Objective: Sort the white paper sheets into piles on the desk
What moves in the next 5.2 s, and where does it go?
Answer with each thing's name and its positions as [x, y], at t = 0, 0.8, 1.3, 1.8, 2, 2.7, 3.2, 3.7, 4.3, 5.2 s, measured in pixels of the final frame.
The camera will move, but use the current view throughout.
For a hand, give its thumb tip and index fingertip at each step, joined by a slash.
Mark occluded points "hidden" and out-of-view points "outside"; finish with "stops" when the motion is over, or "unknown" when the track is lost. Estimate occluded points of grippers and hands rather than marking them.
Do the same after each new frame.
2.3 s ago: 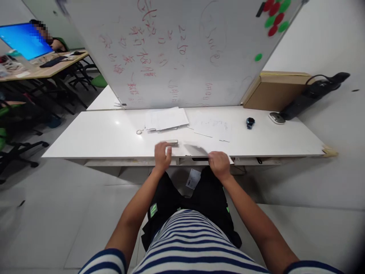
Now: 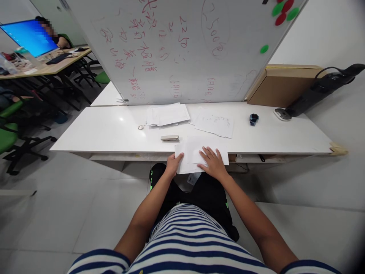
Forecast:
white paper sheets: [200, 156] [199, 159] [199, 170] [205, 154] [209, 132] [199, 134] [200, 142] [193, 170] [190, 166] [197, 148]
left hand: [184, 153]/[183, 153] [181, 160]/[180, 160] [182, 161]/[181, 160] [191, 158]/[189, 154] [195, 138]/[194, 136] [189, 134]/[188, 132] [189, 141]/[189, 141] [184, 161]/[183, 161] [177, 156]/[176, 154] [173, 142]/[174, 134]
right hand: [200, 164]/[200, 152] [207, 127]/[207, 122] [214, 166]/[214, 163] [216, 156]/[217, 151] [216, 140]/[221, 133] [209, 138]/[208, 133] [207, 150]/[208, 144] [204, 174]/[202, 177] [202, 168]/[199, 171] [207, 154]/[207, 156]

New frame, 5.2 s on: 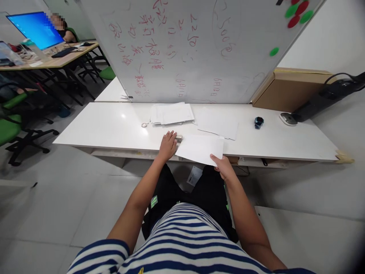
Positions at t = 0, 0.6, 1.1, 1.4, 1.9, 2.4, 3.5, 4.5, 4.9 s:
white paper sheets: [200, 148] [195, 152] [195, 153] [195, 154] [212, 154] [216, 153] [216, 154] [196, 117] [174, 114]
right hand: [210, 154]/[210, 156] [205, 157]/[208, 161] [204, 158]/[206, 160] [204, 159]/[205, 161] [225, 160]/[223, 156] [228, 159]/[226, 156] [227, 161]/[227, 157] [206, 123]/[210, 124] [186, 112]/[190, 110]

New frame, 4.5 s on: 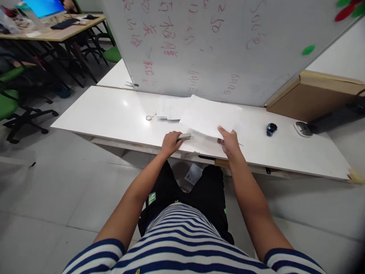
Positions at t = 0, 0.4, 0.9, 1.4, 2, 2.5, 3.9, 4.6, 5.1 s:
white paper sheets: [207, 117] [181, 110] stops
white sheet with handwriting: hidden hidden [222, 125] [218, 127] [221, 130] [219, 133] [204, 157] [209, 159] [209, 147]
printed paper form: hidden hidden hidden [217, 122] [223, 126] [221, 126] [226, 127] [240, 120] [207, 162]
left hand: [182, 140]/[181, 135] [181, 138]/[179, 134] [181, 138]/[180, 130] [180, 137]/[178, 129] [181, 137]/[178, 129] [182, 138]/[176, 125] [189, 158]/[188, 159] [193, 155]/[191, 156] [191, 153]/[192, 155]
right hand: [217, 125]/[220, 126] [194, 109]/[199, 107] [220, 135]/[223, 125] [228, 132]/[229, 132] [232, 135]/[231, 136] [228, 135]/[225, 135] [226, 139]/[226, 139] [245, 131]/[243, 131] [216, 178]/[211, 174]

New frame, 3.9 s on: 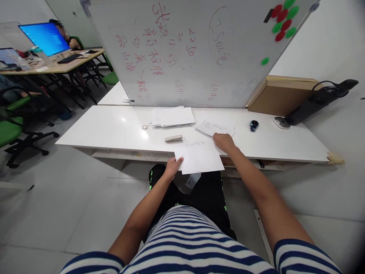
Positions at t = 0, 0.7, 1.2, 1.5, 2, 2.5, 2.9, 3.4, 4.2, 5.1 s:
white sheet with handwriting: [198, 156] [203, 158] [202, 146] [201, 147] [205, 145] hidden hidden hidden hidden hidden
printed paper form: [214, 128] [225, 120] [201, 160] [200, 161] [202, 158] [196, 139] [196, 141] [197, 136] [195, 140] [198, 151]
left hand: [184, 158]/[183, 159] [188, 154]/[186, 157] [185, 153]/[188, 156] [188, 159]/[187, 158] [187, 157]/[188, 154] [183, 141]/[183, 138] [185, 141]/[184, 135] [190, 142]/[190, 140] [186, 141]/[187, 142] [181, 129]/[181, 130]
right hand: [216, 138]/[217, 138] [230, 129]/[230, 130] [210, 173]/[206, 170] [211, 173]/[209, 168] [221, 154]/[220, 150] [210, 141]/[209, 138] [203, 144]/[204, 142] [205, 144]/[203, 140] [205, 145]/[204, 144] [206, 158]/[205, 156]

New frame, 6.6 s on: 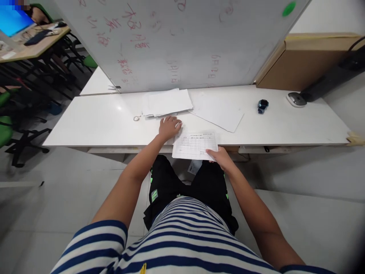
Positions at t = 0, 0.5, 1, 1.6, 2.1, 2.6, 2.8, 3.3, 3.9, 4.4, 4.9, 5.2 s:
printed paper form: [195, 145] [205, 144] [210, 151] [205, 149] [196, 98] [167, 103] [166, 102] [171, 102] stops
white papers with small print: hidden hidden hidden hidden hidden hidden hidden [213, 113] [209, 112] [210, 113] [200, 129] [202, 133]
left hand: [180, 124]/[181, 122] [178, 121]/[178, 120] [177, 122]/[178, 121] [174, 120]/[177, 120] [174, 123]/[176, 123] [174, 125]/[176, 123] [174, 125]/[176, 124] [174, 124]/[176, 123] [173, 123]/[176, 123] [174, 123]/[177, 122] [170, 121]/[171, 120] [167, 114]/[165, 109]
right hand: [205, 150]/[206, 150] [216, 151]/[217, 149] [223, 156]/[222, 153] [217, 154]/[217, 152] [204, 105]/[203, 101] [177, 103]/[179, 100] [178, 102]/[183, 88] [211, 120]/[212, 115] [216, 118]/[214, 117] [219, 116]/[217, 117] [207, 134]/[203, 134] [198, 148]/[193, 145]

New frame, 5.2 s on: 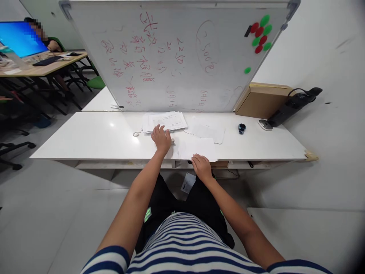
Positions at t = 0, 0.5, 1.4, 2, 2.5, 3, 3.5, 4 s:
white papers with small print: [196, 148] [196, 149] [207, 161] [208, 158] [200, 157] [201, 155] [199, 154] [199, 162]
left hand: [167, 131]/[165, 127] [174, 155]/[179, 163] [189, 166]/[188, 168] [192, 166]/[188, 173] [185, 164]/[179, 170] [181, 158]/[178, 155] [178, 159]/[171, 157] [181, 168]/[178, 164]
right hand: [193, 162]/[188, 159] [214, 157]/[214, 161] [224, 172]/[223, 177] [222, 170]/[223, 170] [218, 161]/[217, 164] [220, 164]/[219, 165] [212, 160]/[215, 159] [211, 171]/[213, 168]

